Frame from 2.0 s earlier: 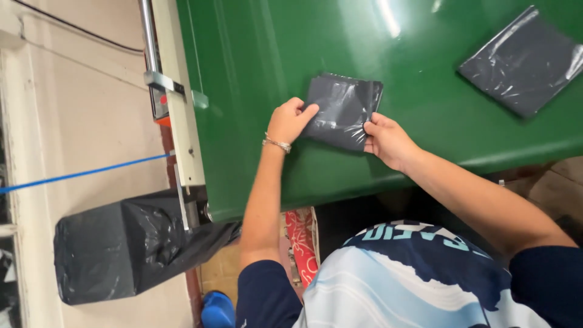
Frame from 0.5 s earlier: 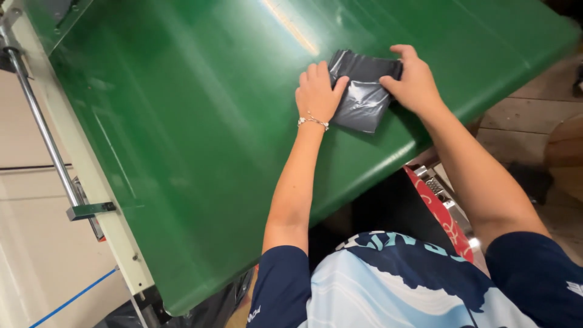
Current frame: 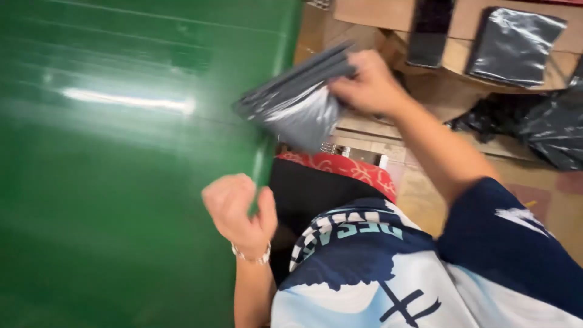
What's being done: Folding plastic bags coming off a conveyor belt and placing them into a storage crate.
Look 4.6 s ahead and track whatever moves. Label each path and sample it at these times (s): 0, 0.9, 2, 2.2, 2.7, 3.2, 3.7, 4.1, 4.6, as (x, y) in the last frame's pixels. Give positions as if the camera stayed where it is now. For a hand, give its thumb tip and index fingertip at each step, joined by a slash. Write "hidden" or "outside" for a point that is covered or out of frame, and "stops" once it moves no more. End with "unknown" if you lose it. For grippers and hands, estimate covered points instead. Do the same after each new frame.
black plastic bag: (299, 102) (519, 38) hidden hidden hidden hidden hidden hidden hidden
black plastic bag: (296, 95) (516, 45) hidden hidden hidden hidden hidden hidden hidden
black plastic bag: hidden hidden (164, 137) (158, 139) (165, 138) (160, 171) (141, 180) (158, 134) (153, 135)
left hand: (259, 186)/(248, 185) (299, 213)/(301, 215) (284, 221)/(273, 215) (275, 202)/(251, 187) (249, 198)/(239, 193) (228, 246)/(229, 244) (81, 251)/(89, 265) (87, 183)/(83, 188) (143, 161)/(123, 156)
right hand: (335, 82)/(323, 68) (533, 43)/(546, 32) unknown

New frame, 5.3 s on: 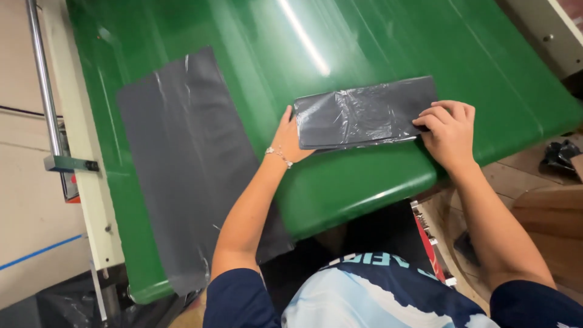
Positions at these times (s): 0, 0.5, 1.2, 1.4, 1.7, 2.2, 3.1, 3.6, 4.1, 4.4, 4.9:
black plastic bag: (366, 114) (369, 115) (393, 115) (397, 114) (403, 104) (394, 103) (387, 110) stops
black plastic bag: (191, 169) (191, 169) (191, 169) (191, 169) (191, 169) (191, 169) (194, 136) (198, 106) (200, 105) (197, 107) (197, 129)
left hand: (324, 139)/(326, 114) (318, 147)/(313, 153) (365, 111)/(352, 114) (369, 110)/(357, 109) (367, 106)/(357, 103) (307, 252)/(288, 210) (126, 157)/(136, 157) (128, 104)/(120, 100) (135, 107)/(118, 91) (187, 119)/(171, 99) (135, 173)/(127, 150)
right hand: (430, 121)/(418, 122) (363, 157)/(350, 131) (411, 131)/(407, 129) (416, 134)/(426, 132) (363, 128)/(366, 117) (341, 149)/(345, 110) (223, 110)/(229, 108) (206, 53)/(210, 41) (202, 60)/(208, 45) (198, 58)/(200, 50) (234, 127)/(225, 125)

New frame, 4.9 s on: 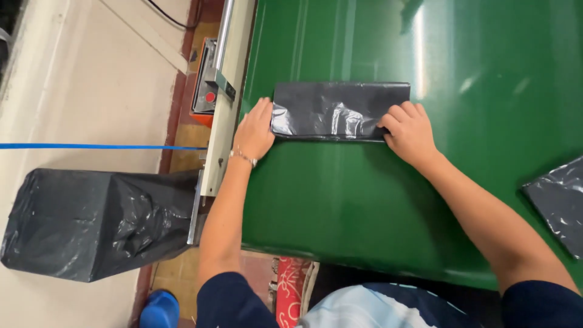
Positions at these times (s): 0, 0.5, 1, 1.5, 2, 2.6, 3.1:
black plastic bag: (560, 202) (560, 202) (560, 202) (560, 202) (565, 202) (529, 200) outside
black plastic bag: (340, 111) (349, 114) (364, 131) (377, 131) outside (567, 209) outside
left hand: (269, 127)/(273, 101) (309, 148)/(303, 150) (327, 113)/(330, 121) (364, 122)/(357, 118) (577, 178)/(562, 170) (563, 185)/(548, 167) outside
right hand: (387, 131)/(387, 126) (355, 162)/(341, 139) (389, 152)/(386, 158) (389, 148)/(391, 140) outside outside outside

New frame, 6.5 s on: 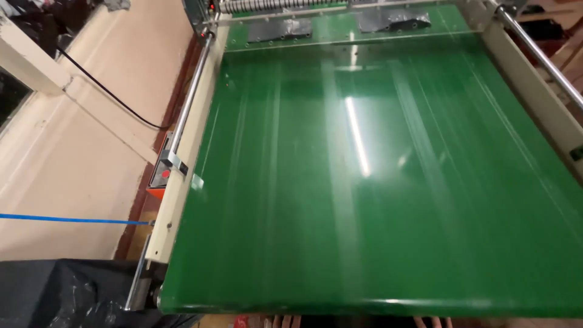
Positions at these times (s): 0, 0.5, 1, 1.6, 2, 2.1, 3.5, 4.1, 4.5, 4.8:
black plastic bag: (394, 19) (394, 19) (394, 19) (394, 19) (394, 19) (394, 19) (469, 245) (423, 214) (422, 208) (429, 208)

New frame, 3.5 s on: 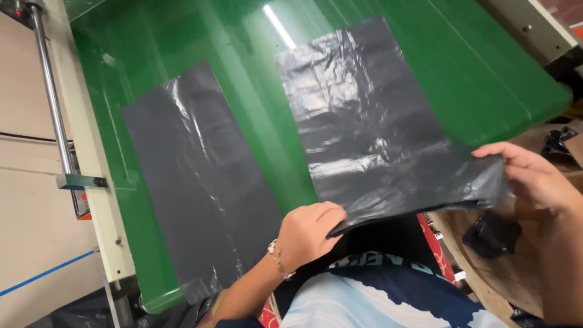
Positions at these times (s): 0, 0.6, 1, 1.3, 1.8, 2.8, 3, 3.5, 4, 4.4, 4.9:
black plastic bag: (378, 132) (355, 102) (352, 94) (356, 92) (351, 90) (357, 121) (356, 120) (361, 121) (371, 115) (362, 115) (362, 115)
left hand: (346, 229)/(343, 219) (290, 86)/(284, 92) (285, 80)/(280, 84) (350, 101)/(340, 80) (305, 88)/(327, 88) (347, 134)/(328, 107) (329, 158)/(308, 123) (342, 169)/(332, 170) (344, 111)/(331, 118) (321, 157)/(305, 146) (215, 275)/(216, 255)
right hand: (498, 172)/(478, 155) (385, 63)/(394, 57) (391, 43)/(396, 41) (363, 57)/(360, 23) (363, 43)/(365, 31) (351, 127)/(356, 96) (387, 108)/(404, 78) (346, 170)/(344, 164) (390, 130)/(385, 126) (387, 159)/(388, 150) (277, 254)/(257, 240)

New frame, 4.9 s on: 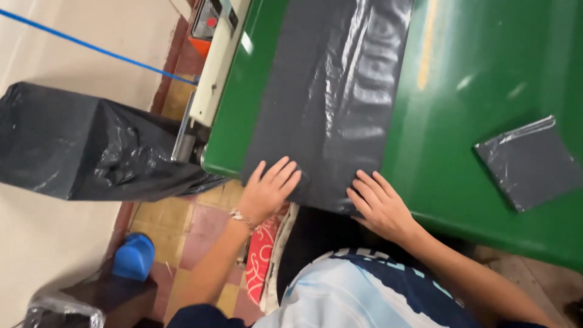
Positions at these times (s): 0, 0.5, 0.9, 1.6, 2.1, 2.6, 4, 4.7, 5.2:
black plastic bag: (332, 96) (339, 57) (348, 52) (349, 46) (337, 60) (342, 67) (338, 112) (345, 114) (342, 116)
left hand: (283, 188)/(300, 173) (287, 14)/(284, 17) outside outside/(328, 5) (287, 37)/(269, 22) (295, 92)/(293, 93) (306, 97)/(310, 90) (349, 154)/(340, 127) (345, 175)/(330, 152)
right hand: (348, 214)/(346, 190) (403, 20)/(414, 24) outside outside (377, 85)/(376, 76) (318, 112)/(314, 75) (343, 149)/(337, 146) (346, 150)/(345, 113) (361, 152)/(370, 119)

